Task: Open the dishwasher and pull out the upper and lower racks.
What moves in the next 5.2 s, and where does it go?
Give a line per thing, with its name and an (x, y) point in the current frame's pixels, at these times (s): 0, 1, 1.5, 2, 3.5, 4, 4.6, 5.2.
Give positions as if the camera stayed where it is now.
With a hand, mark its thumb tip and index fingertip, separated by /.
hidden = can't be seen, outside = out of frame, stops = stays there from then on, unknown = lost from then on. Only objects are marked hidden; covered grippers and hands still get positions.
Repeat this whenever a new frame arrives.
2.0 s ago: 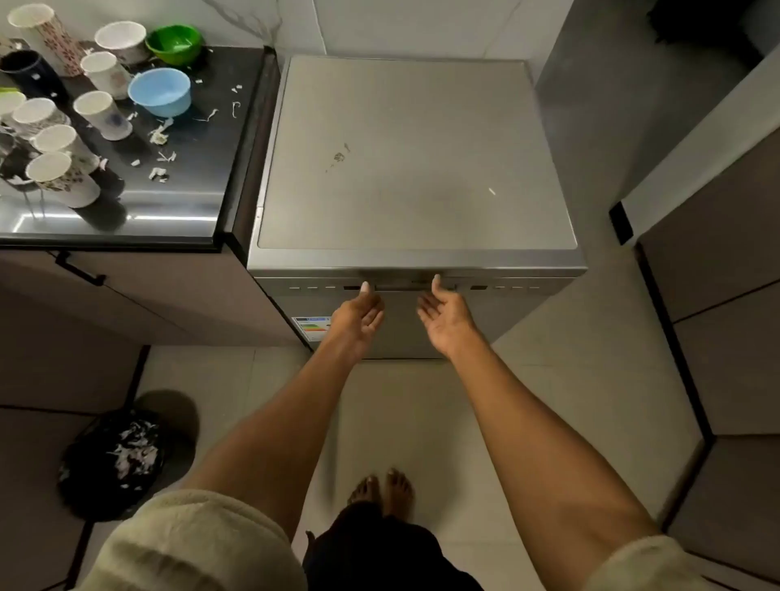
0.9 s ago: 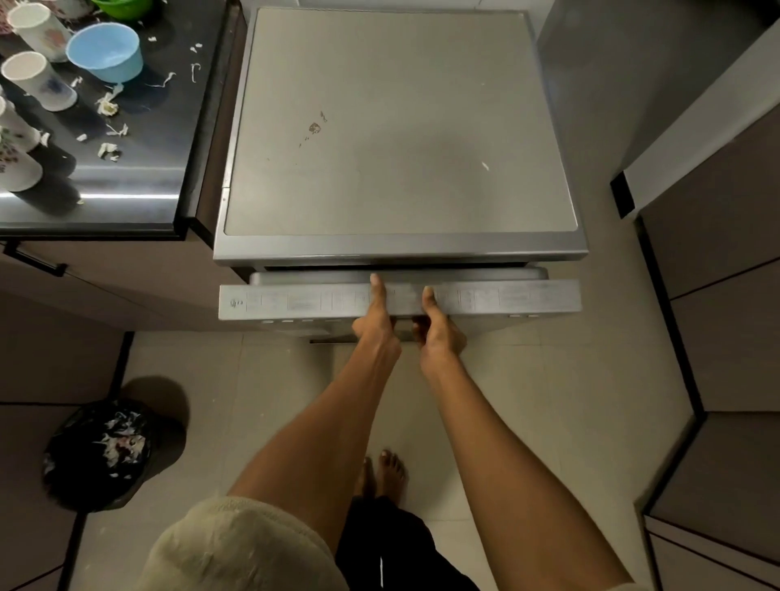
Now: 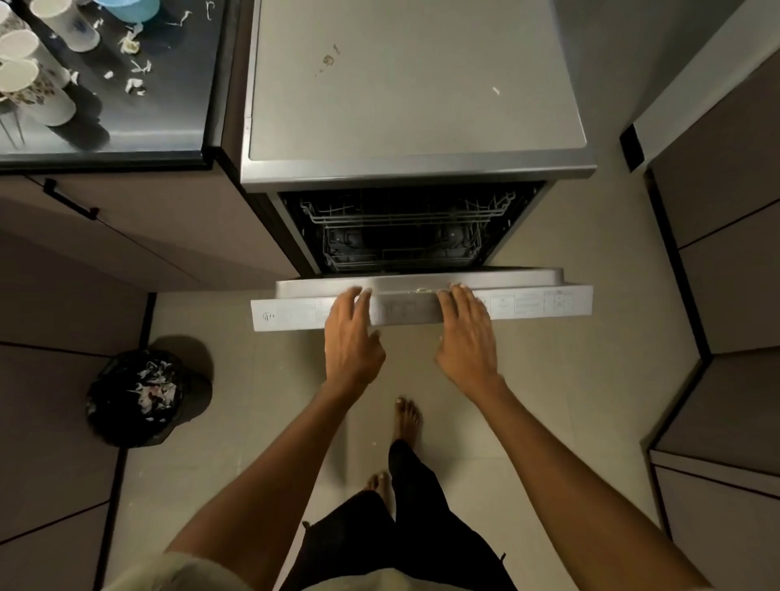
silver dishwasher door: (420, 300) (416, 362) (411, 376) (408, 372) (407, 364) stops
left hand: (377, 338)/(367, 298) (376, 466)/(378, 416) (386, 502)/(382, 462) (386, 507)/(382, 469) (386, 484)/(389, 443) (384, 398)/(382, 357) (369, 316)/(370, 281) (384, 272)/(388, 243)
right hand: (448, 343)/(445, 295) (452, 449)/(441, 413) (446, 488)/(435, 459) (435, 497)/(426, 467) (421, 477)/(420, 435) (425, 385)/(424, 344) (413, 305)/(417, 274) (407, 274)/(410, 241)

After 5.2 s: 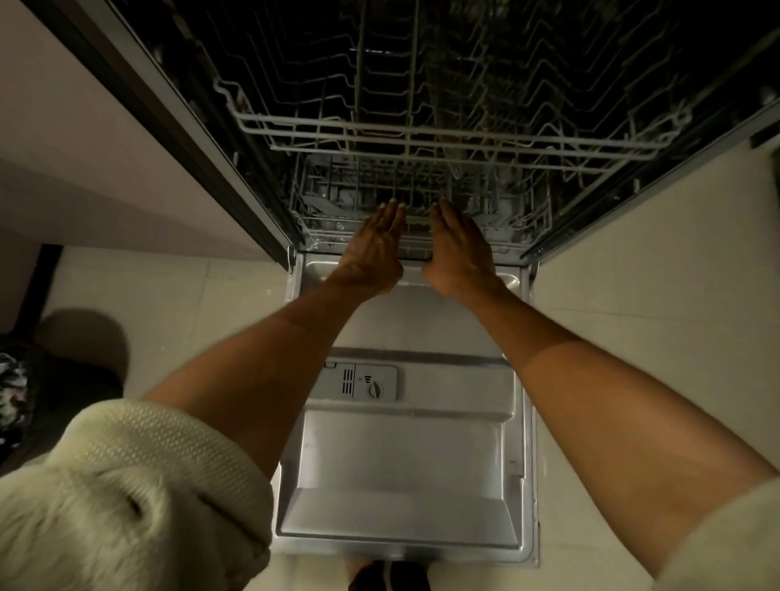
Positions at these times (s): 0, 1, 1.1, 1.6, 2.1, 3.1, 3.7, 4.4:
lower wire dishwasher rack: (420, 201) (420, 201) (420, 201) (420, 201) (420, 201) (420, 221) (417, 282) (413, 357)
left hand: (386, 254)/(399, 201) (373, 220)/(389, 129) (375, 218)/(382, 125) (379, 233)/(379, 139) (373, 281)/(377, 215) (383, 342)/(392, 283) (369, 456)/(387, 419) (368, 574)/(382, 529)
right hand: (428, 262)/(440, 201) (459, 217)/(476, 126) (460, 211)/(477, 126) (462, 241)/(485, 134) (433, 290)/(446, 227) (428, 338)/(443, 282) (427, 460)/(437, 402) (426, 579)/(428, 513)

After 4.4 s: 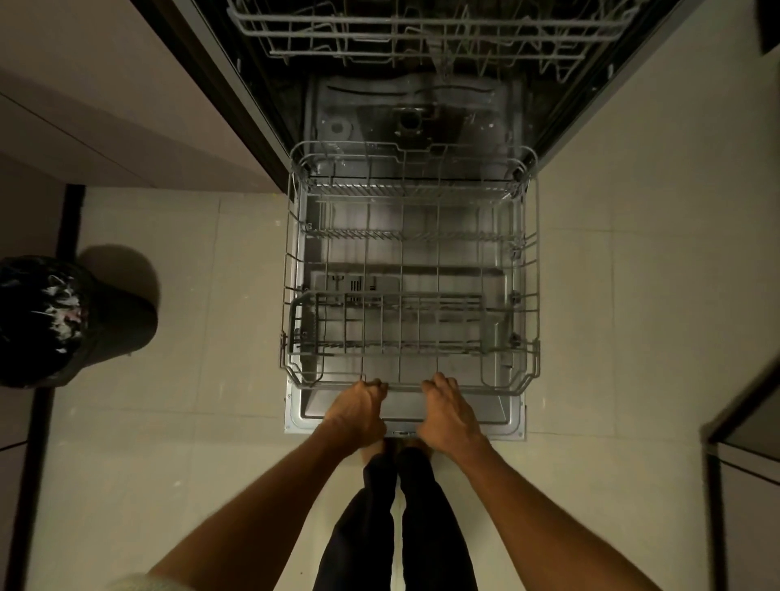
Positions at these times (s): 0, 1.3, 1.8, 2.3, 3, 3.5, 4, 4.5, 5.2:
lower wire dishwasher rack: (412, 268) (411, 286) stops
upper wire dishwasher rack: (433, 20) (433, 20) (432, 8) (426, 33) (427, 74) (430, 83) (428, 128) (423, 174) (429, 196)
left hand: (375, 419)/(386, 391) (388, 126)/(390, 27) (406, 74)/(398, 11) (374, 145)/(379, 91) (380, 261)/(383, 176) (374, 257)/(376, 185) (352, 327)/(373, 256) (339, 405)/(364, 332) (354, 447)/(374, 370)
right hand: (422, 423)/(424, 380) (445, 154)/(472, 31) (464, 120)/(488, 2) (470, 145)/(481, 71) (487, 245)/(492, 180) (496, 254)/(517, 203) (486, 316)/(512, 271) (480, 394)/(501, 351) (499, 431)/(510, 378)

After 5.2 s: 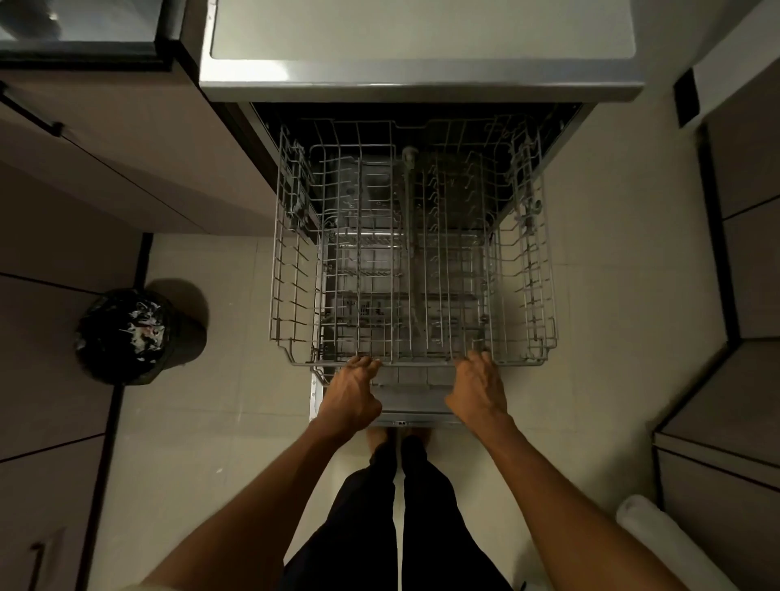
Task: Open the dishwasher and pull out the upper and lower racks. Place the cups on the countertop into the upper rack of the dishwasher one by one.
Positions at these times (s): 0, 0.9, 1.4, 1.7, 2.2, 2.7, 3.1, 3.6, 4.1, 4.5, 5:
left hand: (368, 398)/(379, 356) (377, 401)/(377, 353) (361, 380)/(354, 325) (320, 317)/(298, 267) (120, 227)/(82, 160) outside outside outside outside outside outside
right hand: (450, 389)/(459, 360) (451, 396)/(457, 354) (420, 376)/(432, 314) (366, 321)/(378, 259) (170, 243)/(175, 169) outside outside outside outside outside outside

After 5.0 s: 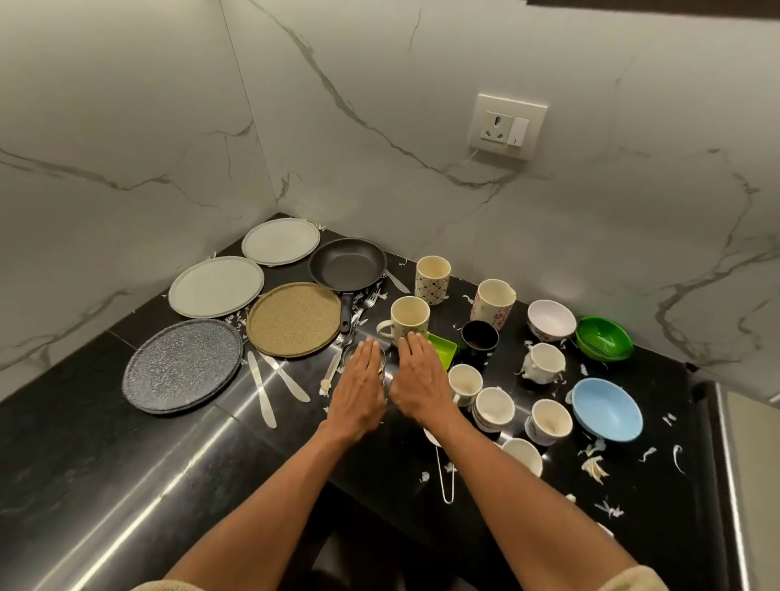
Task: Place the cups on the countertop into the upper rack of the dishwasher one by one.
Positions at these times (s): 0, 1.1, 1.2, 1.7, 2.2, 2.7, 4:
cream mug with black lattice pattern: (409, 320) (413, 310) (416, 314) (459, 367) (593, 506) outside outside
left hand: (377, 374)/(373, 338) (382, 337)/(383, 301) (390, 337)/(390, 298) (456, 392)/(443, 349) (625, 566)/(592, 475) outside outside
right hand: (391, 375)/(403, 336) (404, 318)/(425, 285) (406, 316)/(435, 288) (476, 374)/(477, 364) (639, 555)/(675, 525) outside outside

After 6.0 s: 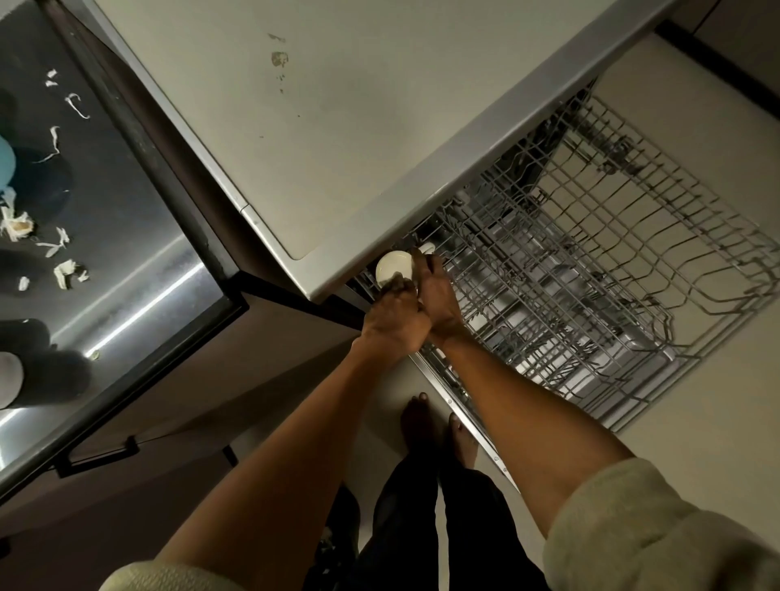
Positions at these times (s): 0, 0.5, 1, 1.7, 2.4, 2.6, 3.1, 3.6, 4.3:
left hand: (416, 310)/(409, 285) (422, 317)/(410, 279) (417, 326)/(405, 286) (277, 405)/(252, 335) outside outside outside outside outside

